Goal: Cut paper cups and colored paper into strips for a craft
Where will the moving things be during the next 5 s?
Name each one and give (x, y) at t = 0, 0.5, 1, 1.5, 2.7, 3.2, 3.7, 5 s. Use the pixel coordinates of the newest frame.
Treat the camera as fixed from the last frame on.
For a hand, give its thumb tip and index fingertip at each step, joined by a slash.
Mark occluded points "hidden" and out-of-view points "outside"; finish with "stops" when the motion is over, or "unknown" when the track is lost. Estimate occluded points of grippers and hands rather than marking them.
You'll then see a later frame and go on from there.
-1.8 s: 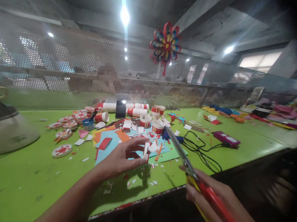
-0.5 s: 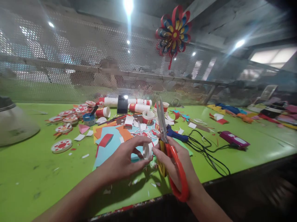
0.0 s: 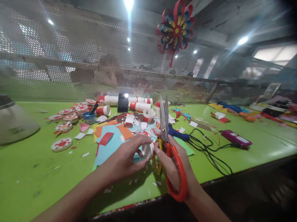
scissors with red and yellow handles: (166, 141) (165, 142) (178, 149) (192, 177) (200, 210) (208, 199) (171, 150) (178, 165)
white paper cup base: (148, 150) (147, 149) (146, 143) (145, 142) (149, 150) (144, 150) (135, 139) (133, 132)
left hand: (148, 158)/(155, 143) (147, 157)/(154, 143) (147, 149)/(148, 133) (149, 151)/(149, 134) (150, 160)/(156, 144) (144, 156)/(153, 142) (129, 132)/(141, 132) (128, 128)/(132, 128)
right hand: (156, 147)/(156, 136) (155, 149)/(154, 140) (172, 158)/(169, 151) (184, 183)/(179, 177) (198, 219)/(189, 204) (200, 201)/(194, 188) (177, 157)/(171, 147) (161, 137)/(157, 136)

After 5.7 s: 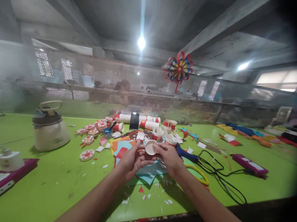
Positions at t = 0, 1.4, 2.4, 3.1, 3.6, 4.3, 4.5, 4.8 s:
scissors with red and yellow handles: (188, 170) (188, 170) (172, 169) (176, 170) stops
white paper cup base: (151, 147) (104, 162) stops
orange paper strip: (136, 146) (136, 146) hidden hidden hidden (171, 196) (171, 202) (169, 203)
left hand: (143, 141)/(149, 147) (106, 151)/(104, 147) (142, 159)/(142, 152) (142, 152)/(141, 146) (150, 154)/(146, 156) (165, 200)/(164, 201) (167, 209)/(164, 215) (157, 211)/(162, 205)
right hand: (151, 145)/(148, 145) (207, 180)/(201, 180) (174, 170)/(171, 172) (180, 172)/(178, 174) (149, 155)/(148, 152) (183, 204)/(171, 190) (183, 208)/(173, 208) (187, 212)/(176, 208)

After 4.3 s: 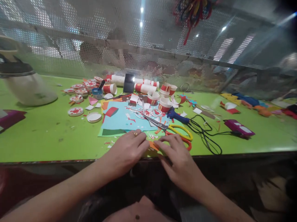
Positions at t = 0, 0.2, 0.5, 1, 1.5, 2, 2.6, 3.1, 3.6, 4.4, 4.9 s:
orange paper strip: (153, 146) (152, 150) (150, 150) (149, 152) (148, 150) (148, 150) (147, 150) (147, 150) (149, 150) (147, 149) (145, 150)
left hand: (145, 148)/(145, 149) (146, 154)/(144, 157) (138, 155)/(143, 151) (138, 152)/(139, 157) (138, 147)/(135, 153) (137, 147)/(135, 151) (135, 147)/(136, 145) (135, 147)/(136, 144) (137, 148)/(133, 154) (135, 146)/(138, 146) (129, 155)/(134, 157)
right hand: (162, 151)/(153, 141) (161, 154)/(153, 153) (165, 157)/(154, 153) (163, 159)/(156, 154) (162, 151)/(159, 156) (160, 149)/(161, 157) (161, 150)/(162, 156) (162, 151)/(161, 156) (162, 151)/(162, 157) (162, 151)/(160, 154) (162, 158)/(156, 156)

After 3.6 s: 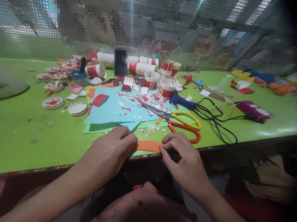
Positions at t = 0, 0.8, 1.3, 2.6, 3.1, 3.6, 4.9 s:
orange paper strip: (148, 146) (146, 145) (143, 146) (142, 145) (140, 145) (139, 145) (142, 145)
left hand: (133, 145)/(130, 151) (131, 144)/(135, 142) (123, 155)/(130, 156) (128, 144)/(124, 151) (125, 144)/(126, 145) (122, 144)/(125, 142) (131, 164)/(138, 157)
right hand: (165, 147)/(166, 156) (166, 147)/(163, 152) (165, 155)/(158, 156) (159, 144)/(161, 152) (158, 143)/(161, 151) (157, 145)/(158, 149) (153, 162)/(144, 153)

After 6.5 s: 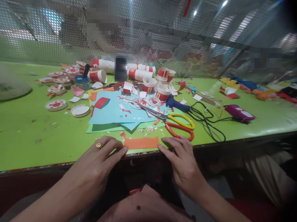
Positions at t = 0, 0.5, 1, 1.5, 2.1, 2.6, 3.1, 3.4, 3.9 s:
orange paper strip: (141, 143) (139, 144) (140, 146) (140, 147) (148, 135) (162, 133) (161, 127) (159, 124) (147, 113)
left hand: (111, 160)/(129, 153) (113, 162)/(129, 153) (112, 161)/(127, 152) (114, 162)/(128, 152) (114, 149)/(119, 146) (155, 112)/(157, 124) (155, 114)/(155, 121) (159, 117)/(153, 125) (147, 109)/(144, 117)
right hand: (173, 157)/(158, 148) (157, 143)/(153, 132) (155, 144)/(157, 145) (156, 147)/(158, 148) (159, 143)/(159, 142) (170, 142)/(173, 147) (167, 134)/(168, 140) (165, 131)/(165, 137) (174, 125)/(171, 123)

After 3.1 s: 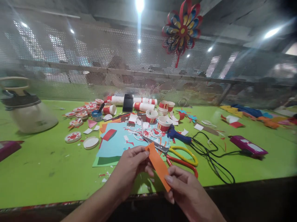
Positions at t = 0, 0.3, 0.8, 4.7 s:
orange paper strip: (159, 166) (157, 162) (147, 151) (139, 136)
left hand: (153, 152)/(154, 159) (156, 155)/(151, 163) (147, 147)/(144, 154) (146, 142)/(146, 148)
right hand: (165, 174)/(167, 181) (163, 171)/(164, 177) (173, 163)/(171, 159) unknown

